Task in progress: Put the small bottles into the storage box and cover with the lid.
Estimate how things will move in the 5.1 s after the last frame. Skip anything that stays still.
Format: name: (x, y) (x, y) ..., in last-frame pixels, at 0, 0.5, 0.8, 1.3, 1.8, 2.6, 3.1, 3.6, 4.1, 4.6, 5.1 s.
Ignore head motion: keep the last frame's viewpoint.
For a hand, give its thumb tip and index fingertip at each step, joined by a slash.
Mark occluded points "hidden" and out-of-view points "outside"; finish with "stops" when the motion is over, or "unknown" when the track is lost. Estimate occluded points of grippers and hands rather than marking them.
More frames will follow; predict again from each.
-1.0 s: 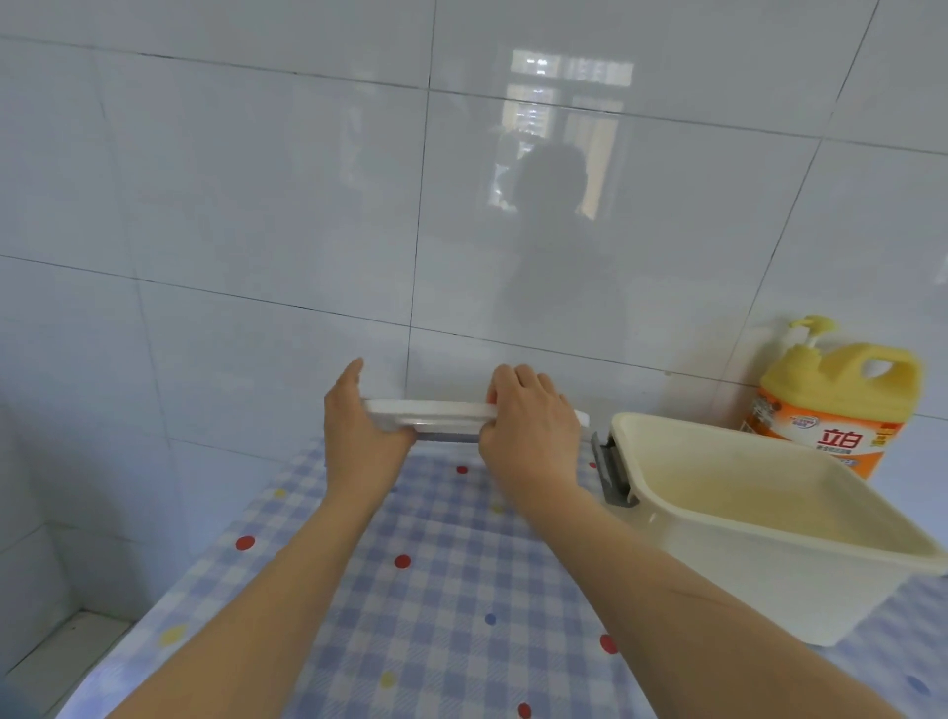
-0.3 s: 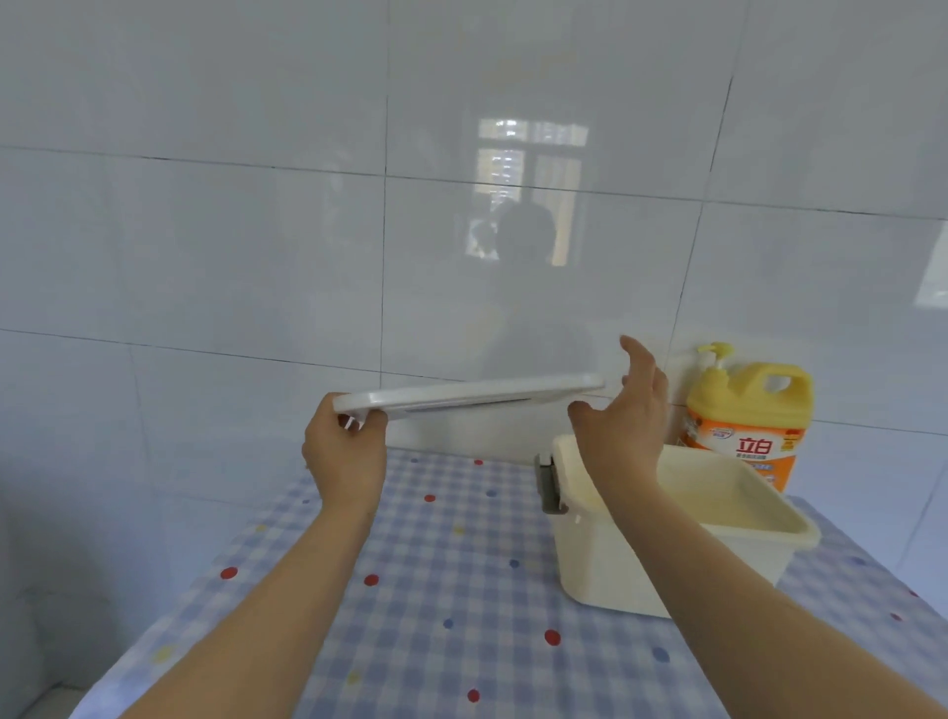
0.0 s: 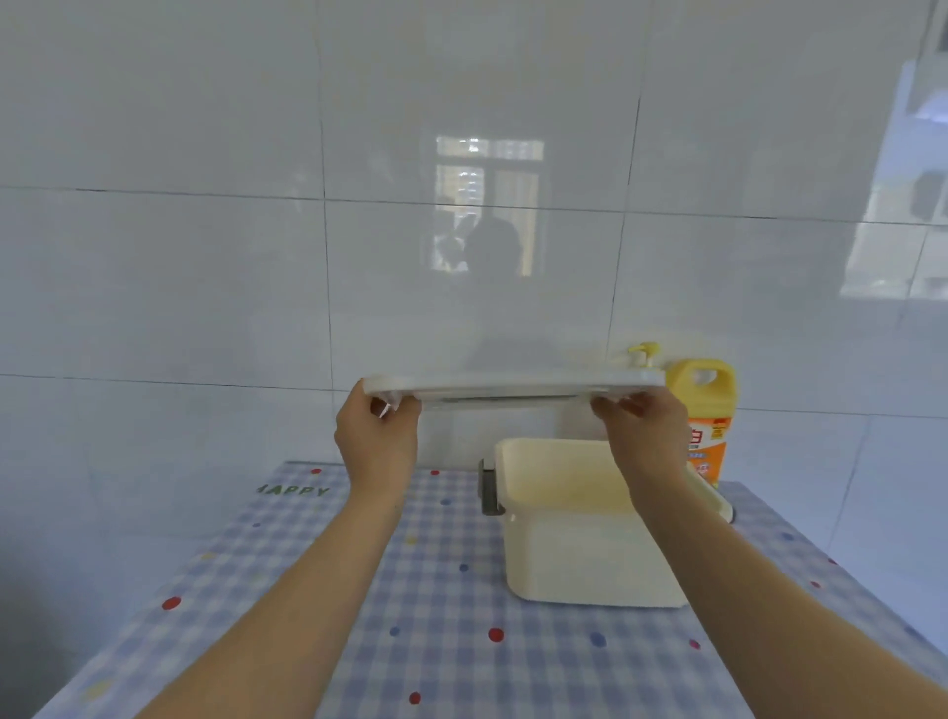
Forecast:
white lid with gray handle: (512, 387) (621, 425) (609, 467) (579, 470) (496, 464) stops
white storage box with gray latches: (600, 529) (600, 529) (600, 529) (581, 542) (495, 532) stops
left hand: (408, 398)/(404, 399) (530, 420)/(514, 405) (522, 458)/(508, 436) (491, 467)/(496, 465) (428, 442)/(399, 411) (546, 466)/(530, 436) (554, 479)/(535, 447) (553, 480)/(535, 448) (533, 460)/(526, 444) (434, 453)/(387, 443) (417, 458)/(402, 473)
right hand: (596, 397)/(607, 382) (745, 423)/(739, 416) (718, 474)/(710, 474) (669, 471)/(673, 477) (580, 465)/(577, 480) (588, 465)/(612, 440) (587, 476)/(605, 455) (592, 473)/(591, 456) (588, 483)/(569, 444) (588, 476)/(546, 447) (590, 474)/(565, 441)

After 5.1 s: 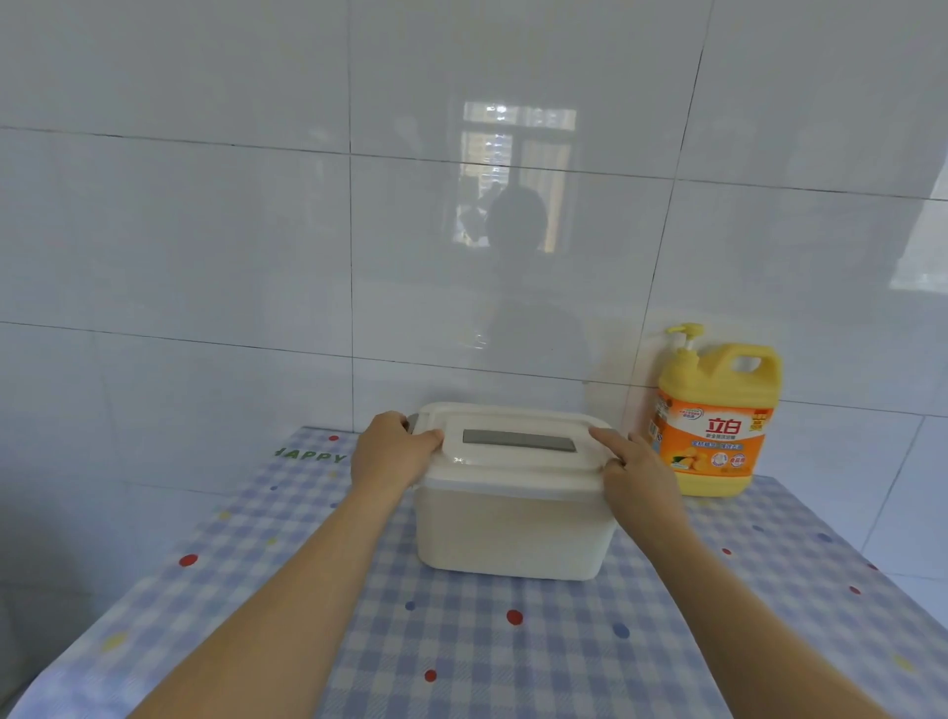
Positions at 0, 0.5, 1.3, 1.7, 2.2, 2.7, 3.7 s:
white lid with gray handle: (517, 443) (518, 445) (518, 445) (518, 444) (502, 432) (388, 386) (356, 382)
white storage box with gray latches: (514, 516) (514, 517) (514, 516) (513, 515) (497, 505) (384, 454) (351, 436)
left hand: (435, 432)/(418, 446) (433, 426)/(417, 428) (442, 416)/(434, 435) (449, 446)/(433, 447) (427, 449)/(411, 443) (320, 405)/(306, 397) (281, 386)/(257, 372)
right hand: (618, 459)/(592, 424) (620, 458)/(591, 427) (607, 459)/(631, 434) (607, 462)/(620, 496) (592, 465)/(599, 479) (464, 419)/(471, 426) (419, 397)/(430, 415)

